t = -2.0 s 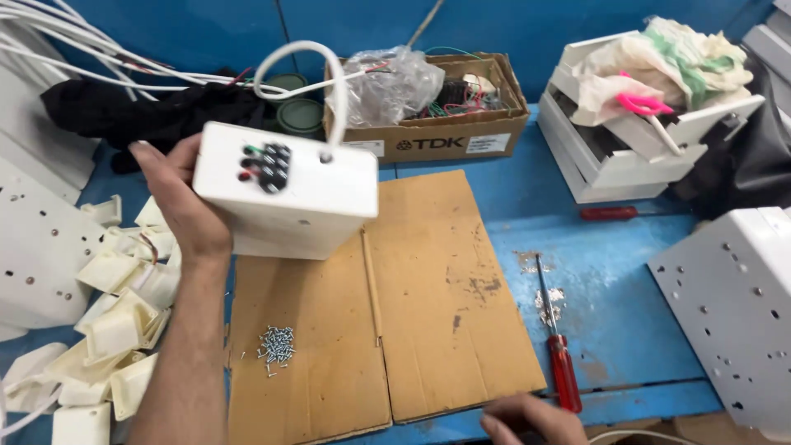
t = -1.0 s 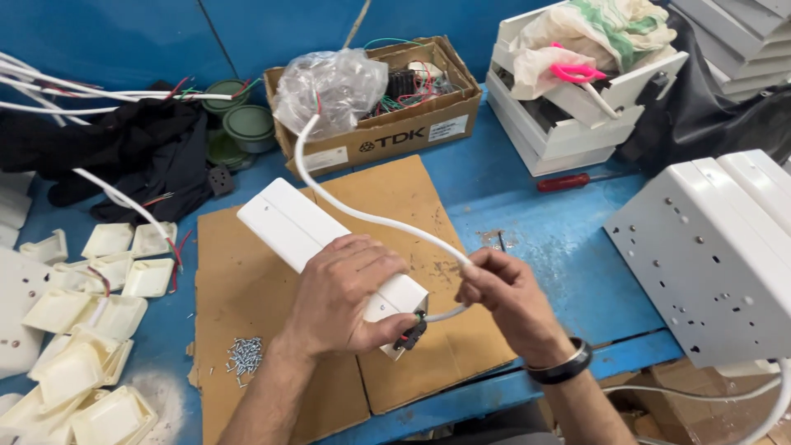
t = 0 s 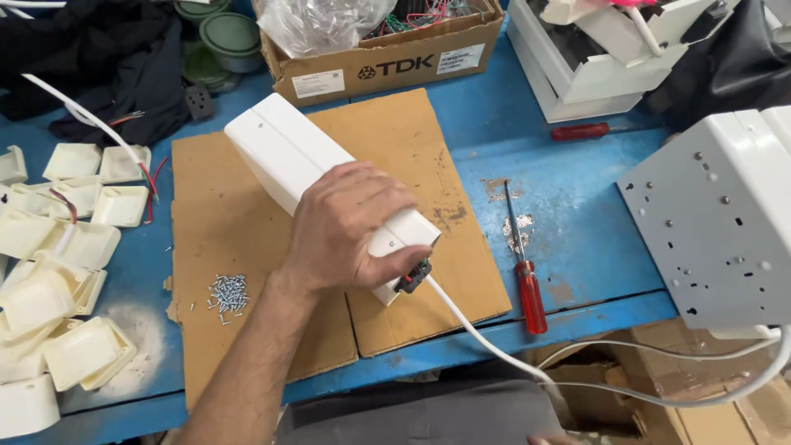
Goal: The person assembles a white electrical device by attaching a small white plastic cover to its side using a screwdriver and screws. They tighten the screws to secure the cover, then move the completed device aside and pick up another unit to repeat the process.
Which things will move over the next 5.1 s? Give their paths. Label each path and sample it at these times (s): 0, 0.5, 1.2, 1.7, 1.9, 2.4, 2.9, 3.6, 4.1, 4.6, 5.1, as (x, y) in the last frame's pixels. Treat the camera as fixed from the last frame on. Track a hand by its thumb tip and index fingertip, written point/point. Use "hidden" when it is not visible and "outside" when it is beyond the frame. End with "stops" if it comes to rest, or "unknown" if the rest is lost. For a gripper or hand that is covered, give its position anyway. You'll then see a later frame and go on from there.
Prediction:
white box-shaped electrical device with cord: (328, 192) (331, 189) (369, 162) stops
small white plastic cover: (84, 351) (84, 351) (84, 351) (84, 351) (84, 351) (75, 330) (333, 263) (339, 266) (334, 268) stops
left hand: (435, 252)/(412, 208) (342, 266)/(311, 240) (364, 285)/(327, 246) (234, 293)/(223, 277) (69, 326)/(19, 312) (88, 354)/(87, 337) (246, 275)/(246, 263) (241, 310)/(239, 304) (240, 306)/(237, 297) (225, 301)/(228, 288) (253, 303)/(246, 297)

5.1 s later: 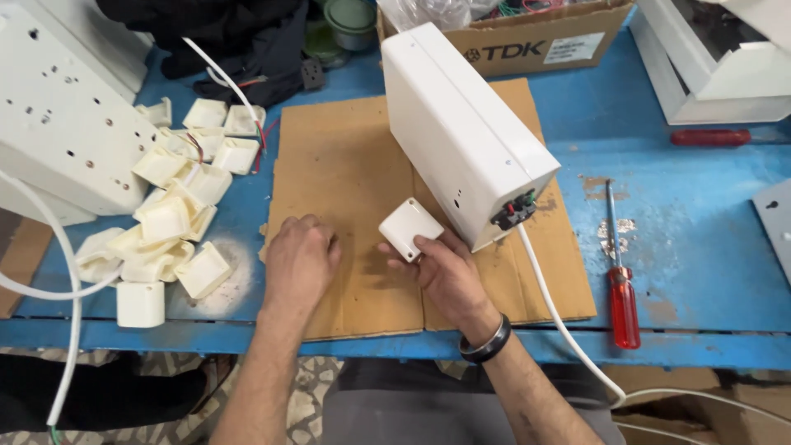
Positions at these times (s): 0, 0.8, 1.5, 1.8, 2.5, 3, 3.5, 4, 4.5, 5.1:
small white plastic cover: (410, 229) (396, 236) (402, 240) (400, 240) (391, 237) (394, 238) (393, 240) (394, 236) (391, 235) (380, 233)
small silver screw: hidden (349, 217) (386, 217) (389, 216) (403, 212) (405, 214) (407, 216) (407, 213) (402, 212) (387, 208)
small silver screw: hidden hidden hidden hidden hidden hidden (360, 257) (386, 261) (384, 262) (371, 259)
left hand: (336, 246)/(330, 239) (347, 227)/(349, 215) (387, 226)/(381, 211) (385, 232)/(378, 214) (271, 232)/(268, 223) (282, 254)/(269, 253) (357, 260)/(354, 256) (383, 268)/(380, 266) (371, 250)/(370, 235) (363, 229)/(378, 234)
right hand: (422, 240)/(406, 218) (405, 251)/(393, 224) (406, 254)/(394, 228) (407, 249)/(393, 228) (409, 234)/(395, 226) (412, 237)/(398, 225) (411, 236)/(397, 219) (413, 235)/(400, 218) (408, 235)/(398, 215) (392, 249)/(394, 223)

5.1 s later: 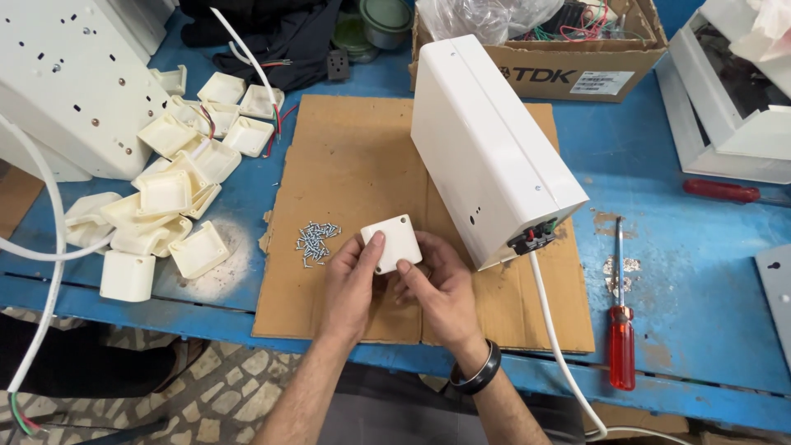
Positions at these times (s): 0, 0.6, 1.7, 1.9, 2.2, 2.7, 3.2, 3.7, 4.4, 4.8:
small white plastic cover: (392, 244) (398, 240) (416, 231) (415, 231) (415, 228) (412, 229) (413, 230) (413, 231) (409, 241) (467, 276)
small silver screw: (403, 220) (412, 216) (430, 209) (430, 208) hidden hidden hidden (431, 209) (422, 217) (489, 256)
small silver screw: (379, 269) hidden (410, 254) (406, 255) (405, 247) (401, 247) (400, 247) (399, 251) hidden hidden
left hand: (376, 238)/(389, 244) (386, 254)/(373, 221) (402, 265)/(388, 223) (403, 262)/(393, 228) (399, 258)/(390, 228) (396, 259)/(384, 225) (396, 258)/(387, 230) (391, 260)/(385, 232) (395, 251)/(388, 228) (445, 275)/(444, 253)
right hand: (404, 263)/(407, 236) (425, 251)/(420, 230) (449, 246)/(443, 222) (450, 246)/(442, 223) (447, 247)/(440, 224) (443, 248)/(440, 225) (442, 248)/(439, 225) (441, 251)/(440, 224) (428, 257)/(432, 229) (457, 317)/(492, 269)

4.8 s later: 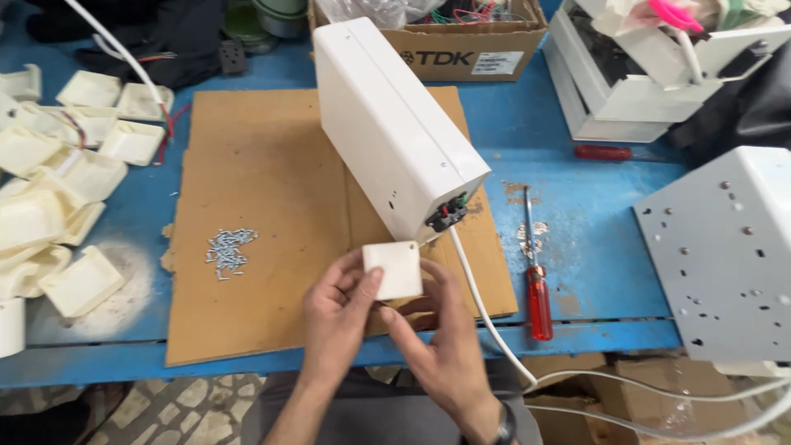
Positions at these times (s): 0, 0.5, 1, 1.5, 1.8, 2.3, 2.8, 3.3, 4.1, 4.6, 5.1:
small white plastic cover: (393, 269) (449, 285) (466, 276) (466, 261) (463, 257) (469, 237) (470, 233) (473, 234) (467, 222) (465, 219) (463, 217)
long red-handled screwdriver: (534, 268) (534, 268) (534, 268) (534, 268) (534, 268) (543, 278) (621, 338) (609, 345) (583, 324) (584, 321) (578, 325)
small silver screw: (412, 247) (468, 263) hidden hidden hidden hidden hidden hidden hidden hidden hidden
left hand: (373, 272)/(370, 250) (436, 292)/(437, 273) (435, 286)/(448, 277) (434, 265)/(475, 261) (428, 253)/(470, 248) (436, 240)/(477, 227) (440, 242)/(473, 227) (441, 244)/(473, 228) (440, 241)/(464, 221) (436, 238)/(463, 221) (431, 236)/(463, 221)
right hand: (387, 311)/(416, 259) (440, 317)/(477, 266) (445, 303)/(496, 255) (447, 297)/(505, 252) (460, 299)/(509, 251) (531, 311)/(560, 288) (681, 394)/(666, 362) (676, 399)/(664, 367) (617, 386)/(634, 351) (625, 382)/(636, 353) (614, 383)/(623, 366)

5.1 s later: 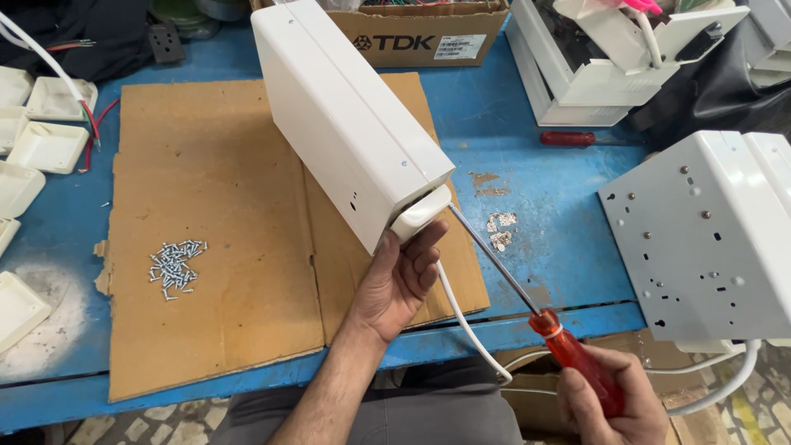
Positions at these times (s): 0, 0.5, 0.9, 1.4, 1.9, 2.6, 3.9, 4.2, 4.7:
small white plastic cover: (421, 213) (423, 212) (426, 212) (427, 210) (424, 207) (416, 208) (414, 214) (417, 211) (411, 195)
long red-handled screwdriver: (539, 315) (532, 317) (547, 308) (547, 310) (549, 304) (559, 305) (558, 301) (550, 303) (537, 283)
left hand: (388, 235)/(422, 217) (389, 233)/(426, 218) (392, 235)/(426, 218) (393, 235)/(427, 218) (390, 232)/(430, 219) (385, 236)/(427, 223) (384, 243)/(423, 233) (385, 235)/(422, 220) (378, 216)/(413, 204)
right hand: (573, 371)/(582, 354) (562, 357)/(568, 345) (586, 336)/(579, 334) (582, 339)/(577, 329) (585, 336)/(578, 324) (569, 338)/(589, 314) (563, 326)/(577, 314) (562, 319)/(558, 311) (549, 298)/(546, 297)

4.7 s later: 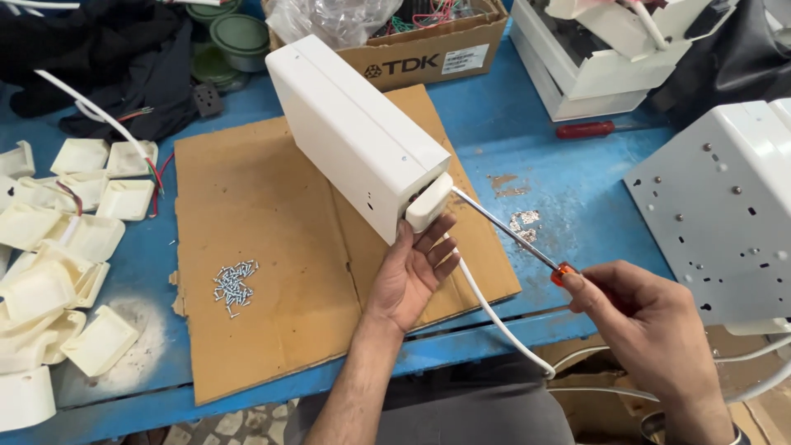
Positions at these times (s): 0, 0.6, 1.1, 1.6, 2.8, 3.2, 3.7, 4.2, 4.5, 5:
long red-handled screwdriver: (556, 268) (559, 258) (555, 280) (503, 308) (506, 308) (502, 313) (497, 312) stops
left hand: (401, 224)/(432, 210) (395, 225)/(427, 211) (396, 225)/(421, 214) (400, 229)/(417, 213) (405, 234)/(420, 225) (413, 237)/(425, 227) (414, 240)/(424, 240) stops
right hand: (571, 281)/(569, 282) (574, 269)/(573, 257) (564, 302)/(567, 285) (511, 326)/(519, 309) (512, 327)/(523, 303) (521, 308)/(506, 325) (516, 357)/(530, 321) (540, 341)/(523, 356) (518, 356)/(530, 326) (531, 346)/(509, 342)

